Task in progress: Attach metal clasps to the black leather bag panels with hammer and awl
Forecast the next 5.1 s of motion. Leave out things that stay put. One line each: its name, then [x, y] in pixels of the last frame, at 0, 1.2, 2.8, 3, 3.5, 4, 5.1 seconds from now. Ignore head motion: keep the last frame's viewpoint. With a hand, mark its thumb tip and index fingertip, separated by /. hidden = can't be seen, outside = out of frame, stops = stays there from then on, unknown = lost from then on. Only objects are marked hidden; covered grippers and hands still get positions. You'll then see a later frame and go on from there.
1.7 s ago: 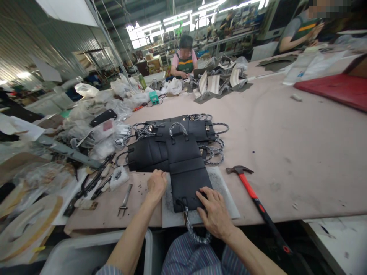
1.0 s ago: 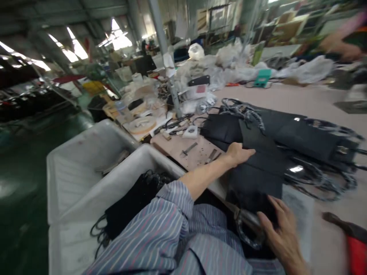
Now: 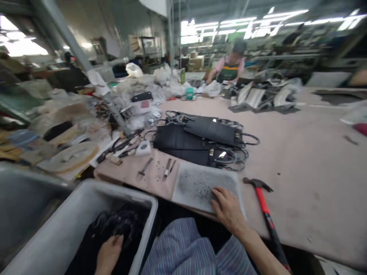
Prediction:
black leather bag panel with handles: [109, 238] hidden [119, 224] stops
black leather bag panel with handles: [212, 130] [224, 125] [188, 159] [210, 150] [214, 165] stops
left hand: [127, 233]/[125, 238] [212, 115]/[211, 116] [175, 150]/[169, 157] [195, 133]/[193, 136] [204, 171]/[206, 165] [181, 165]/[183, 163] unknown
right hand: [215, 199]/[213, 191] [226, 193]/[225, 181] [257, 201]/[244, 193] [235, 217]/[226, 208] [216, 214]/[207, 213] [233, 221]/[227, 231] [213, 197]/[214, 182]

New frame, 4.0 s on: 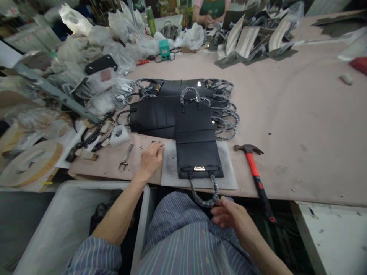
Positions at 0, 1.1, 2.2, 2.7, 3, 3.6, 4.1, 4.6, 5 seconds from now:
claw hammer with red and black handle: [256, 177] [256, 177] [256, 177] [256, 177] [256, 177] [256, 177] [256, 177] [257, 179] [255, 155]
wide pronged metal punch: [126, 157] hidden [172, 163] [173, 162] [173, 162] [174, 163] [181, 162] [185, 160] [187, 159]
right hand: [223, 197]/[217, 204] [202, 174]/[201, 158] [202, 174]/[203, 160] [202, 174]/[203, 159] [202, 174]/[203, 160] [203, 174]/[203, 160] [206, 172]/[206, 160] [253, 177]/[256, 179] [249, 172]/[249, 181]

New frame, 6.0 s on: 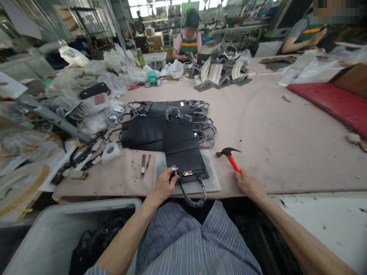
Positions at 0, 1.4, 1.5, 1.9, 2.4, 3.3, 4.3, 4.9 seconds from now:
wide pronged metal punch: [174, 170] [180, 163] [181, 164] [182, 166] [182, 166] [185, 165] [187, 167] [191, 168]
left hand: [177, 176]/[178, 171] [189, 167]/[188, 165] [190, 168]/[189, 166] [191, 169]/[190, 166] [192, 169]/[190, 167] [194, 169]/[192, 167] [194, 170]/[196, 169] [195, 172]/[197, 170]
right hand: [234, 172]/[234, 175] [200, 180]/[199, 168] [200, 181]/[198, 169] [200, 181]/[199, 169] [200, 180]/[199, 168] [200, 181]/[199, 168] [201, 181]/[199, 168] [224, 176]/[226, 166]

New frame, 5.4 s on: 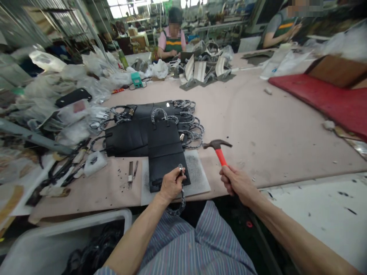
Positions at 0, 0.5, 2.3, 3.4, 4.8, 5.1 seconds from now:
claw hammer with red and black handle: [225, 167] [330, 135] [222, 171] [227, 173] [220, 166] [234, 157]
wide pronged metal punch: [181, 170] [181, 168] [111, 169] [173, 165] [181, 171] [181, 168]
left hand: [182, 175]/[185, 170] [182, 176]/[185, 172] [119, 170]/[120, 174] [180, 169]/[181, 167] [182, 175]/[185, 172] [182, 175]/[185, 171]
right hand: [222, 166]/[223, 173] [235, 168]/[228, 177] [185, 180]/[182, 168] [227, 179]/[225, 173] [218, 169]/[225, 177] [226, 164]/[226, 170]

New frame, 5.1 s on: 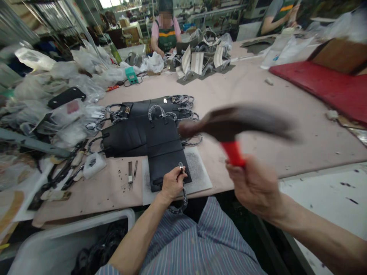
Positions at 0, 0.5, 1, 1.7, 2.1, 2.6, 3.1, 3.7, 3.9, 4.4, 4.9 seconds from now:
claw hammer with red and black handle: [236, 157] [218, 166] [223, 164] [226, 169] stops
wide pronged metal punch: [181, 167] [182, 170] [182, 169] [136, 174] [111, 177] stops
right hand: [228, 165]/[228, 170] [218, 170]/[224, 176] [217, 167]/[216, 161] [188, 182]/[184, 169] [188, 180]/[184, 173] [175, 178]/[176, 177] [186, 181]/[186, 187] [187, 182]/[179, 180] [188, 182]/[180, 181] [188, 182]/[179, 177] [189, 181]/[180, 174]

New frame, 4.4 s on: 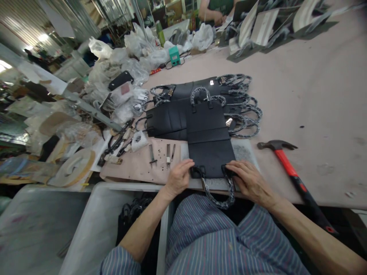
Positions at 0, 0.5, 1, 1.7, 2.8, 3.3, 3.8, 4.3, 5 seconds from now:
claw hammer with red and black handle: [292, 174] [292, 174] [292, 174] [292, 174] [292, 174] [293, 171] [302, 161] hidden [289, 165]
narrow flat metal punch: [169, 154] [169, 154] [179, 155] [200, 158] [209, 160] [213, 161] [211, 161] [212, 160] [210, 163]
left hand: [185, 168]/[193, 164] [171, 159]/[166, 161] unknown
right hand: [235, 176]/[224, 168] [237, 176]/[226, 165] [237, 176]/[227, 165] [237, 175]/[228, 164] [238, 174]/[229, 165] [284, 174]/[289, 167] [298, 162]/[292, 171] [293, 187]/[299, 190] [281, 168]/[279, 163]

